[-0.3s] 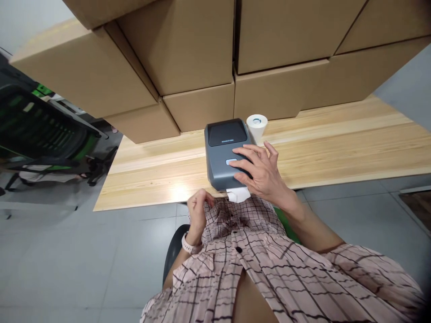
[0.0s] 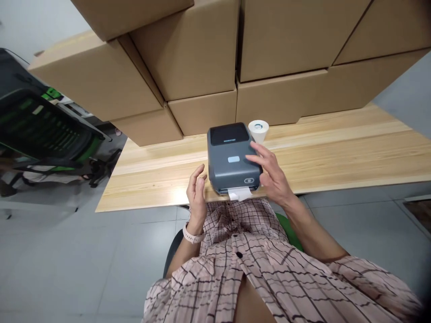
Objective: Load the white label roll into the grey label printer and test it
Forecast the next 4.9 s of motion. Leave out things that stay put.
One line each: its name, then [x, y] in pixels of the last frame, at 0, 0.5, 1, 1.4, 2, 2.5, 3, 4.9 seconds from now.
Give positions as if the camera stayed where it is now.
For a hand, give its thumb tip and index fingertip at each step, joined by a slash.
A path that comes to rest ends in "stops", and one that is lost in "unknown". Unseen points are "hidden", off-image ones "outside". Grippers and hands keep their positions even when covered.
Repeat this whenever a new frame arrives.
grey label printer: [232, 158] [230, 144] [228, 141] [228, 139] [229, 139] [229, 139] [229, 139] hidden
small white label roll: [231, 160] [231, 160] [231, 160] [230, 159] [303, 160] [280, 153] stops
large white label roll: [258, 133] [258, 133] [258, 133] [258, 133] [258, 133] [258, 133] [257, 131] [228, 154]
left hand: [201, 176]/[204, 166] [219, 159]/[212, 148] [221, 157]/[213, 145] [218, 158]/[210, 143] [215, 160]/[210, 142] stops
right hand: [256, 175]/[242, 157] [265, 87]/[243, 62] [238, 107]/[234, 103] [226, 158]/[226, 159] [305, 162]/[300, 148] [286, 152]/[281, 134] [257, 140]/[251, 127] [224, 197]/[219, 176]

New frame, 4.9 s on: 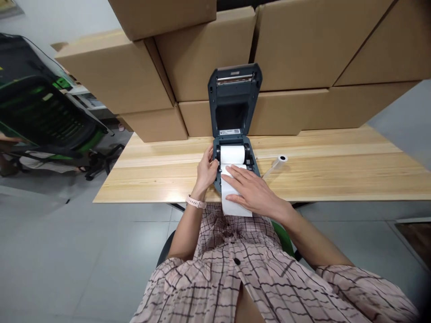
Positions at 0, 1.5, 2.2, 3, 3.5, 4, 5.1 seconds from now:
grey label printer: hidden [231, 139] [235, 140] [235, 159] [236, 161] [235, 159] [238, 153]
right hand: [224, 197]/[221, 176] [237, 196]/[230, 186] [272, 67]/[246, 72] [257, 174]/[241, 169] [255, 173]/[241, 167] [239, 174]/[235, 171] [273, 169]/[263, 139]

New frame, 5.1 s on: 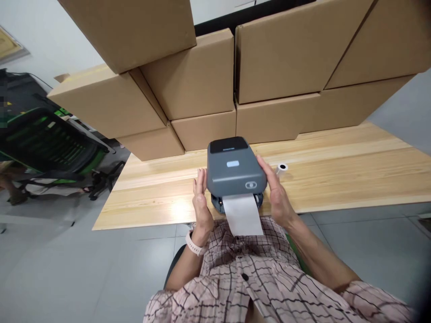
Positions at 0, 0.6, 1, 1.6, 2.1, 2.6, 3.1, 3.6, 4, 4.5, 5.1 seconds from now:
grey label printer: [233, 170] [229, 153] [229, 150] [229, 156] stops
small white label roll: [281, 170] [281, 170] [281, 170] [281, 170] [281, 170] [281, 170] [298, 175] [229, 181] stops
large white label roll: [230, 168] [230, 168] [230, 168] [242, 159] [263, 142] [258, 150] stops
left hand: [197, 190]/[201, 167] [218, 175]/[212, 164] [214, 176]/[214, 165] [214, 176]/[216, 165] [214, 177]/[215, 164] [214, 176]/[215, 164] [215, 177]/[216, 165] [216, 174]/[214, 164] [219, 173]/[216, 159] stops
right hand: [271, 187]/[258, 154] [238, 84]/[239, 69] [226, 160]/[222, 151] [248, 172]/[223, 147] [259, 145]/[257, 127] [266, 154]/[265, 136] [294, 179]/[283, 171] [226, 180]/[217, 173] [225, 182]/[219, 168] [225, 193]/[219, 172] [231, 208]/[223, 197]

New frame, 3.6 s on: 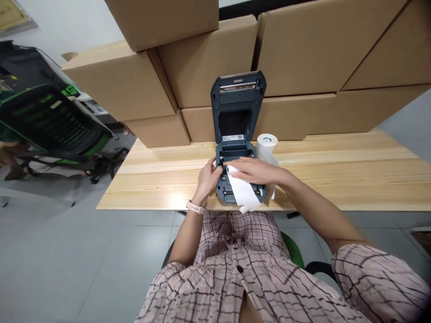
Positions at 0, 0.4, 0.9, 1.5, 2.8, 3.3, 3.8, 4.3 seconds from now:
grey label printer: [236, 149] [236, 147] [235, 148] [235, 147] [241, 160] [239, 169] stops
small white label roll: [235, 173] [233, 169] [232, 169] [235, 170] [288, 173] stops
left hand: [221, 166]/[219, 157] [224, 165]/[222, 151] [226, 164]/[221, 149] [226, 164]/[221, 150] [210, 182]/[208, 169] [232, 179]/[216, 160] [243, 206]/[250, 216] [245, 205]/[246, 223]
right hand: [231, 172]/[222, 165] [230, 174]/[224, 161] [229, 184]/[225, 164] [234, 199]/[226, 188] [275, 131]/[253, 128] [256, 183]/[241, 176] [259, 182]/[245, 170] [239, 186]/[236, 176]

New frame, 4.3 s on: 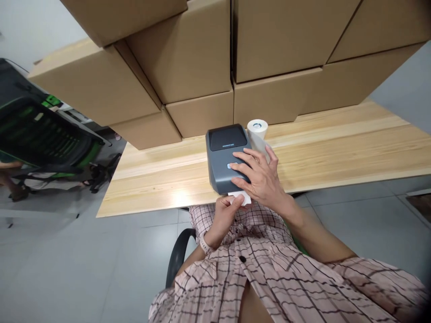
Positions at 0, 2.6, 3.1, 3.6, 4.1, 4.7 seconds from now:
grey label printer: [229, 158] [226, 140] stops
large white label roll: [257, 132] [257, 132] [258, 125] [241, 141] [227, 154] [228, 154]
left hand: [240, 197]/[244, 213] [214, 161]/[210, 143] [214, 161]/[208, 142] [213, 160]/[207, 142] [213, 161]/[209, 144] [212, 161]/[211, 146]
right hand: [232, 178]/[228, 169] [269, 142]/[261, 122] [257, 140]/[243, 128] unknown

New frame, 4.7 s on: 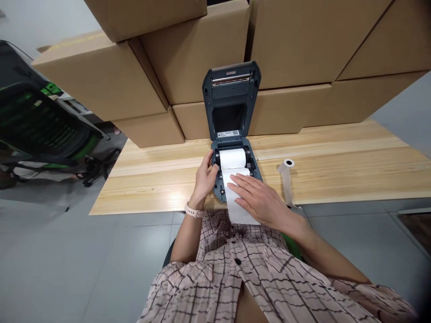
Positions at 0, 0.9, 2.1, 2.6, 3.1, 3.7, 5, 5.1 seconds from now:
grey label printer: [232, 145] [232, 147] [236, 166] [236, 166] [236, 166] [236, 165] [233, 145] [233, 145]
left hand: [216, 165]/[216, 149] [233, 187]/[210, 166] [229, 179]/[215, 159] [234, 218]/[229, 211] unknown

